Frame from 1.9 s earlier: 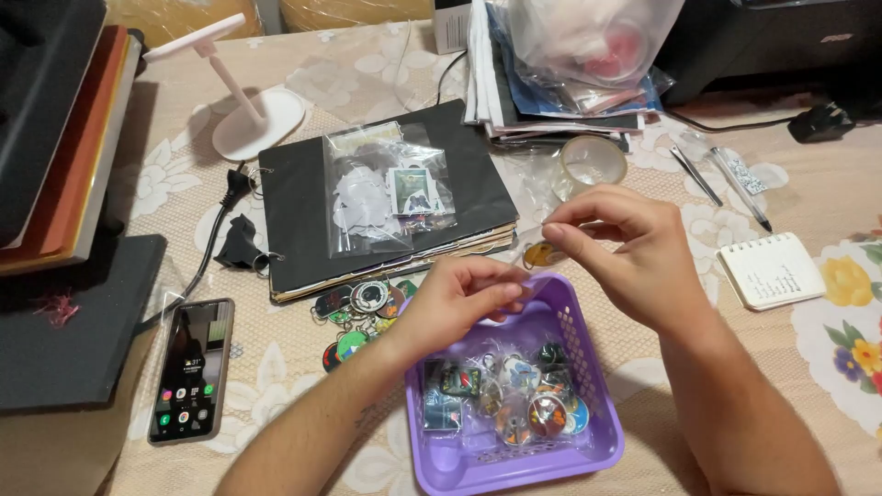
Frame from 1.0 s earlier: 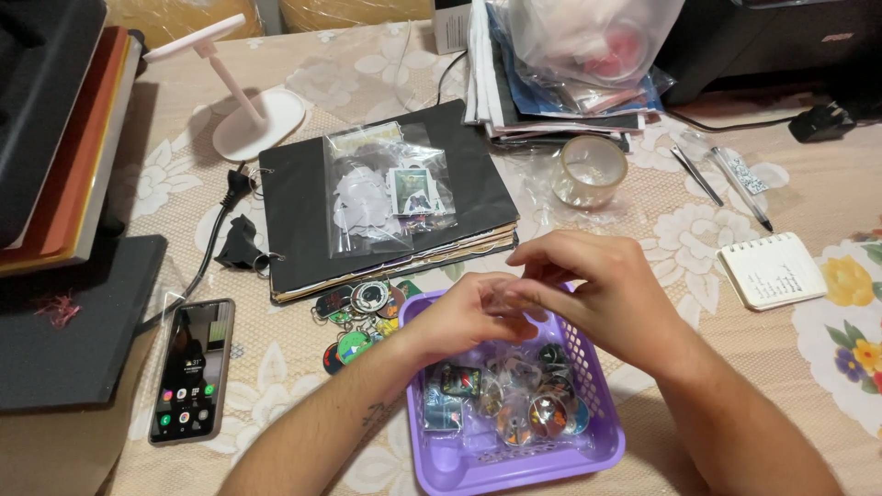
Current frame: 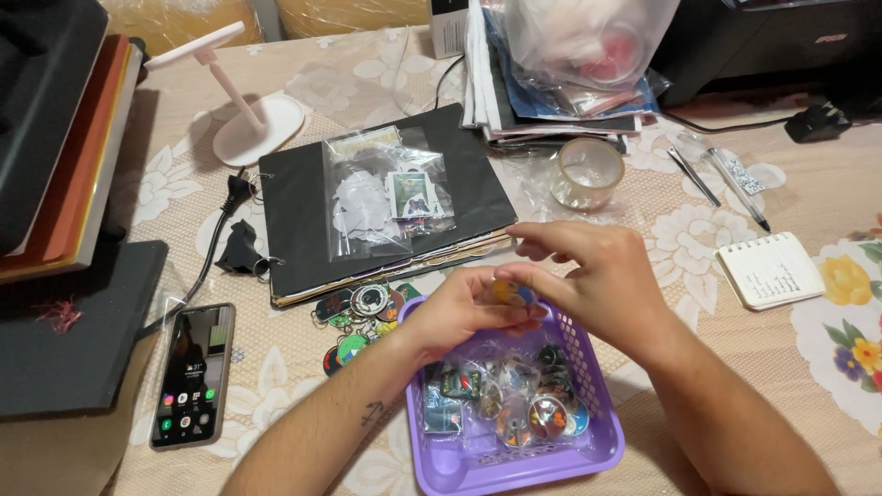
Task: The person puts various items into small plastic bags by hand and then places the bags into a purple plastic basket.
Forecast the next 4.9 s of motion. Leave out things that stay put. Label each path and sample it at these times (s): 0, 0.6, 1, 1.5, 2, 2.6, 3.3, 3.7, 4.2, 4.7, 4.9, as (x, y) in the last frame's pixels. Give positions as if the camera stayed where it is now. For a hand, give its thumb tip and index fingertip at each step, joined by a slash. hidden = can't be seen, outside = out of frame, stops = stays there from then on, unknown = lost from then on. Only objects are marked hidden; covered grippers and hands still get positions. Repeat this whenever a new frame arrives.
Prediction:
round yellow keychain: (509, 292) (474, 285) (370, 304) hidden hidden (386, 322) stops
small clear plastic bag: (514, 277) (549, 202) (546, 202) (525, 228) (511, 206) (500, 201) (496, 200) (505, 192) (593, 241) (646, 208) (644, 210)
left hand: (531, 317)/(538, 293) (494, 289)/(501, 283) (384, 311)/(381, 299) (502, 232)/(509, 218) (470, 189)/(444, 145) (446, 211)/(437, 193) (456, 213)/(469, 182) (465, 215)/(474, 184) (471, 204)/(479, 188) (580, 192)/(585, 160) (572, 197)/(572, 184)
right hand: (507, 267)/(512, 237) (575, 197)/(570, 194) (579, 202)/(573, 203) (550, 219)/(549, 213) (559, 224)/(566, 213) (550, 223)/(561, 208) (535, 256)/(567, 217) (541, 231)/(531, 200) (602, 261)/(604, 233) (651, 232)/(669, 206) (648, 232)/(665, 213)

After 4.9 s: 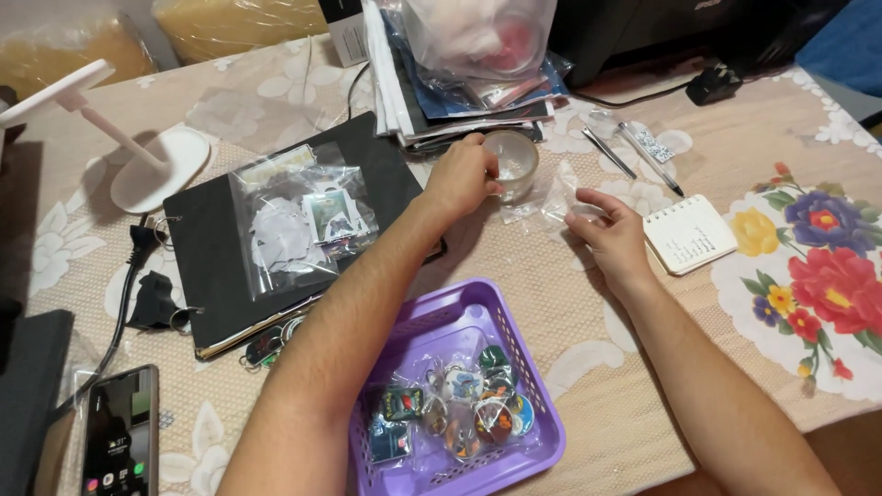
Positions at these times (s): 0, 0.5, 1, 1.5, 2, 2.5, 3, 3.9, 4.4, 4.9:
small clear plastic bag: (560, 196) (517, 202) (513, 205) (495, 209) (495, 209) hidden hidden hidden hidden hidden
white rectangular keychain: (462, 383) (462, 383) (462, 383) (462, 383) (451, 382) (408, 328) (401, 313) (416, 339) (418, 336) (420, 323)
small clear plastic bag: (462, 383) (462, 383) (462, 383) (462, 383) (452, 382) (408, 328) (399, 313) (415, 330) (418, 330) (424, 312)
left hand: (498, 190)/(496, 176) (493, 177)/(490, 165) (489, 173)/(484, 165) (501, 227)/(501, 179) (382, 349)/(393, 326) (428, 337)/(431, 319) (422, 321)/(412, 301) (446, 347)/(445, 337) (448, 353)/(450, 335) (455, 361)/(454, 323)
right hand: (571, 215)/(585, 193) (534, 210)/(547, 183) (538, 208)/(551, 183) (523, 193)/(535, 167) (445, 365)/(433, 369) (423, 310)/(422, 298) (423, 313)/(420, 303) (409, 315)/(401, 288) (413, 322)/(409, 314) (424, 293)/(407, 287)

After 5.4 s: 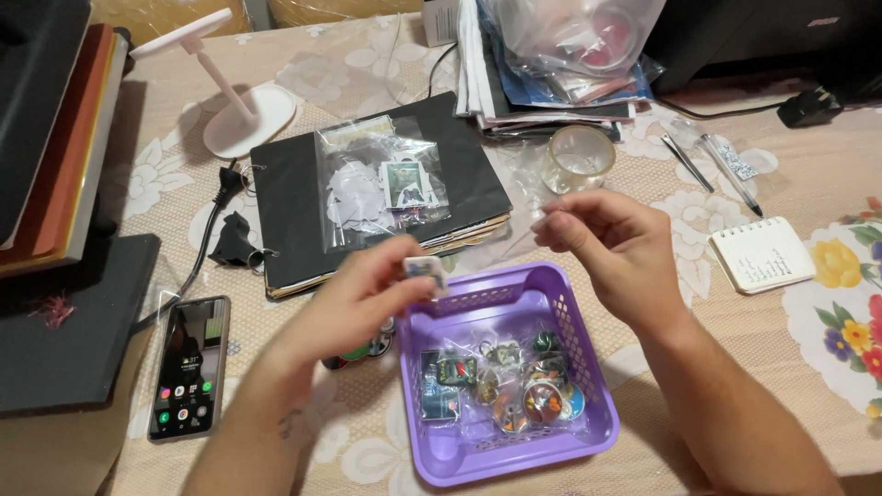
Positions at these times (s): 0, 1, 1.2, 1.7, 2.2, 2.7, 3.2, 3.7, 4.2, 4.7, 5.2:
roll of clear tape: (577, 160) (577, 160) (577, 160) (577, 160) (577, 160) (579, 157) (598, 150) (579, 162) stops
white rectangular keychain: (425, 273) (358, 277) stops
small clear plastic bag: (521, 220) (504, 213) (514, 203) (520, 188) (520, 202) (519, 181) (537, 182) (530, 187) (530, 187) hidden hidden
dark green rectangular keychain: (456, 371) (456, 371) (456, 371) (456, 371) (456, 371) (456, 371) (456, 371) (456, 371) (456, 371) (459, 381) (462, 289)
small clear plastic bag: (456, 371) (456, 371) (456, 371) (456, 371) (456, 371) (456, 371) (456, 371) (456, 371) (456, 371) (459, 375) (463, 296)
left hand: (435, 285)/(432, 280) (494, 219)/(493, 215) (500, 198)/(497, 188) (489, 172)/(490, 168) (491, 193)/(477, 181) (484, 176)/(495, 160) (509, 175)/(522, 165) (507, 180)/(514, 166) (434, 364)/(436, 360) (448, 376)/(442, 354) (454, 290)/(446, 276)
right hand: (549, 217)/(543, 206) (539, 197)/(530, 187) (548, 189)/(538, 187) (568, 178)/(554, 181) (556, 189)/(556, 185) (578, 174)/(584, 164) (592, 170)/(600, 176) (560, 191)/(585, 164) (465, 360)/(470, 343) (476, 406)/(480, 359) (467, 300)/(462, 267)

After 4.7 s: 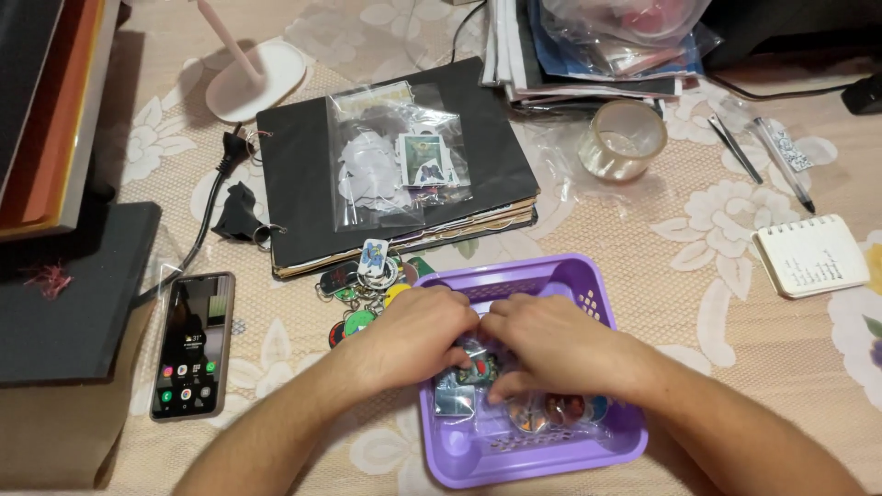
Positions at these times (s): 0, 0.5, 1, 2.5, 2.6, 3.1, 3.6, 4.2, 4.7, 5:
dark green rectangular keychain: (477, 368) (486, 272) (512, 223) (582, 224) (600, 226) (615, 226) (628, 214) (603, 238) (617, 232) (664, 158)
small clear plastic bag: (477, 361) (486, 279) (500, 235) (491, 224) (497, 228) (518, 220) (519, 215) (514, 285) (513, 282) (517, 215)
left hand: (465, 361)/(459, 338) (479, 274)/(470, 258) (507, 207)/(503, 203) (487, 203)/(482, 192) (494, 217)/(491, 202) (517, 253)/(499, 234) (500, 250)/(523, 221) (509, 285)/(545, 265) (505, 280)/(539, 255) (504, 229)/(528, 196)
right hand: (494, 395)/(500, 346) (490, 284)/(485, 247) (483, 285)/(476, 255) (546, 208)/(530, 210) (551, 220)/(544, 196) (558, 206)/(553, 204) (572, 198)/(569, 190) (536, 236)/(536, 238) (543, 235)/(540, 225) (617, 145)/(627, 136)

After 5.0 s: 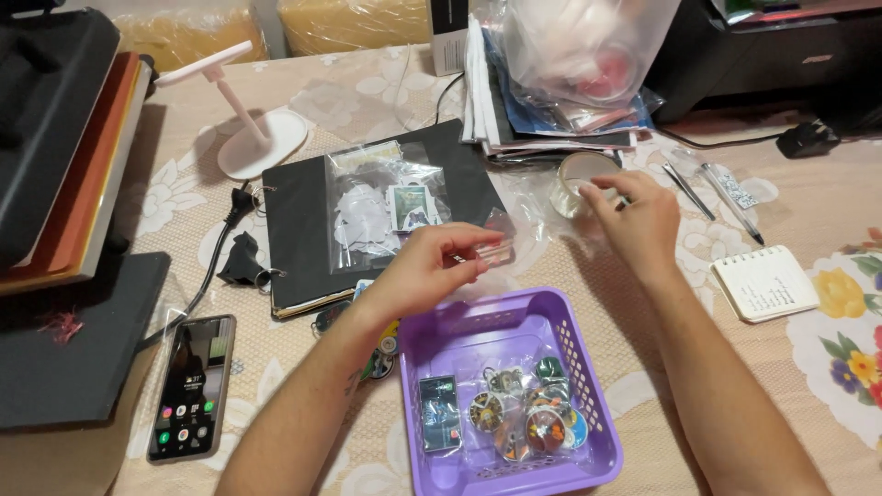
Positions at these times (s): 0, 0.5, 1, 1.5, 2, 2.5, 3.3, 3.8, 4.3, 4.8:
roll of clear tape: (586, 182) (606, 177) (602, 180) (598, 185) stops
dark green rectangular keychain: (619, 201) (619, 210) (618, 216) (477, 257) (331, 299) (333, 325) stops
small clear plastic bag: (493, 254) (551, 204) (543, 209) (543, 209) hidden hidden hidden hidden hidden hidden
black and white keychain: (506, 382) (506, 382) (506, 382) (506, 382) (490, 358) (473, 334) (511, 271) (470, 304) (371, 301) hidden
small clear plastic bag: (506, 382) (506, 382) (506, 382) (506, 382) (490, 358) (473, 334) (499, 280) (473, 258) (556, 214) (572, 210)
left hand: (482, 266)/(502, 237) (526, 212)/(538, 191) (525, 219)/(535, 175) (396, 300)/(396, 306) (344, 305)/(344, 292) (476, 355)/(477, 320) (469, 312)/(458, 289) (495, 317)/(490, 290) (383, 307)/(390, 302) (439, 281)/(439, 268)
right hand: (581, 190)/(589, 183) (601, 193)/(607, 202) (597, 202)/(600, 195) (389, 285)/(368, 283) (506, 378)/(493, 355) (493, 363)/(496, 352) (527, 279)/(515, 225) (499, 258)/(485, 239) (591, 212)/(589, 204) (601, 211)/(615, 195)

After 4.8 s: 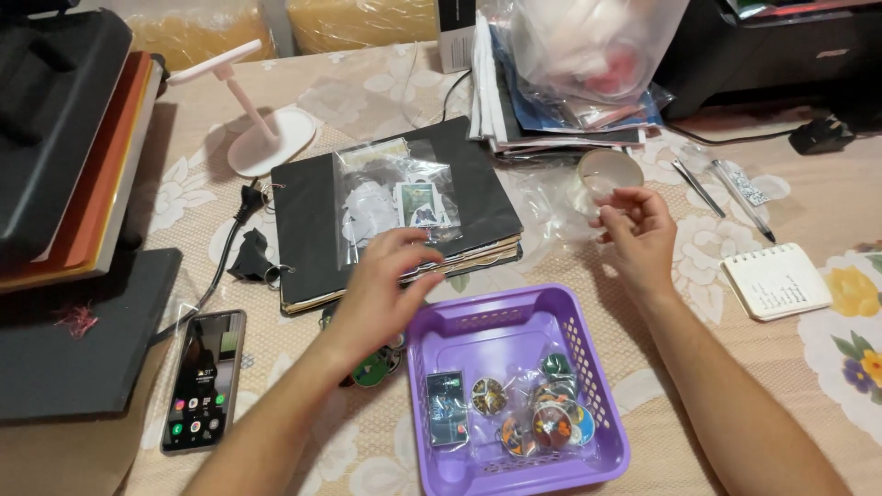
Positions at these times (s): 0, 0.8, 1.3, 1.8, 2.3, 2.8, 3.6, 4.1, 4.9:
small clear plastic bag: (576, 207) (555, 201) (567, 213) (561, 203) hidden hidden hidden hidden hidden
round patterned keychain: (488, 397) (488, 397) (488, 397) (490, 396) (505, 365) (489, 306) (457, 286) (459, 326) (484, 293)
small clear plastic bag: (488, 397) (488, 397) (488, 397) (493, 396) (506, 371) (490, 300) (457, 297) (460, 325) (473, 325)
left hand: (442, 277)/(443, 264) (531, 209)/(544, 189) (556, 216)/(560, 203) (501, 408)/(494, 380) (492, 361)/(498, 355) (493, 324)/(485, 277) (455, 276)/(438, 254) (464, 298)/(472, 299) (473, 312)/(481, 295)
right hand: (606, 208)/(620, 192) (593, 208)/(603, 198) (592, 212)/(606, 205) (525, 319)/(514, 319) (518, 389)/(513, 354) (498, 312)/(503, 310) (477, 326)/(478, 323) (461, 352)/(462, 353) (458, 357)/(460, 345)

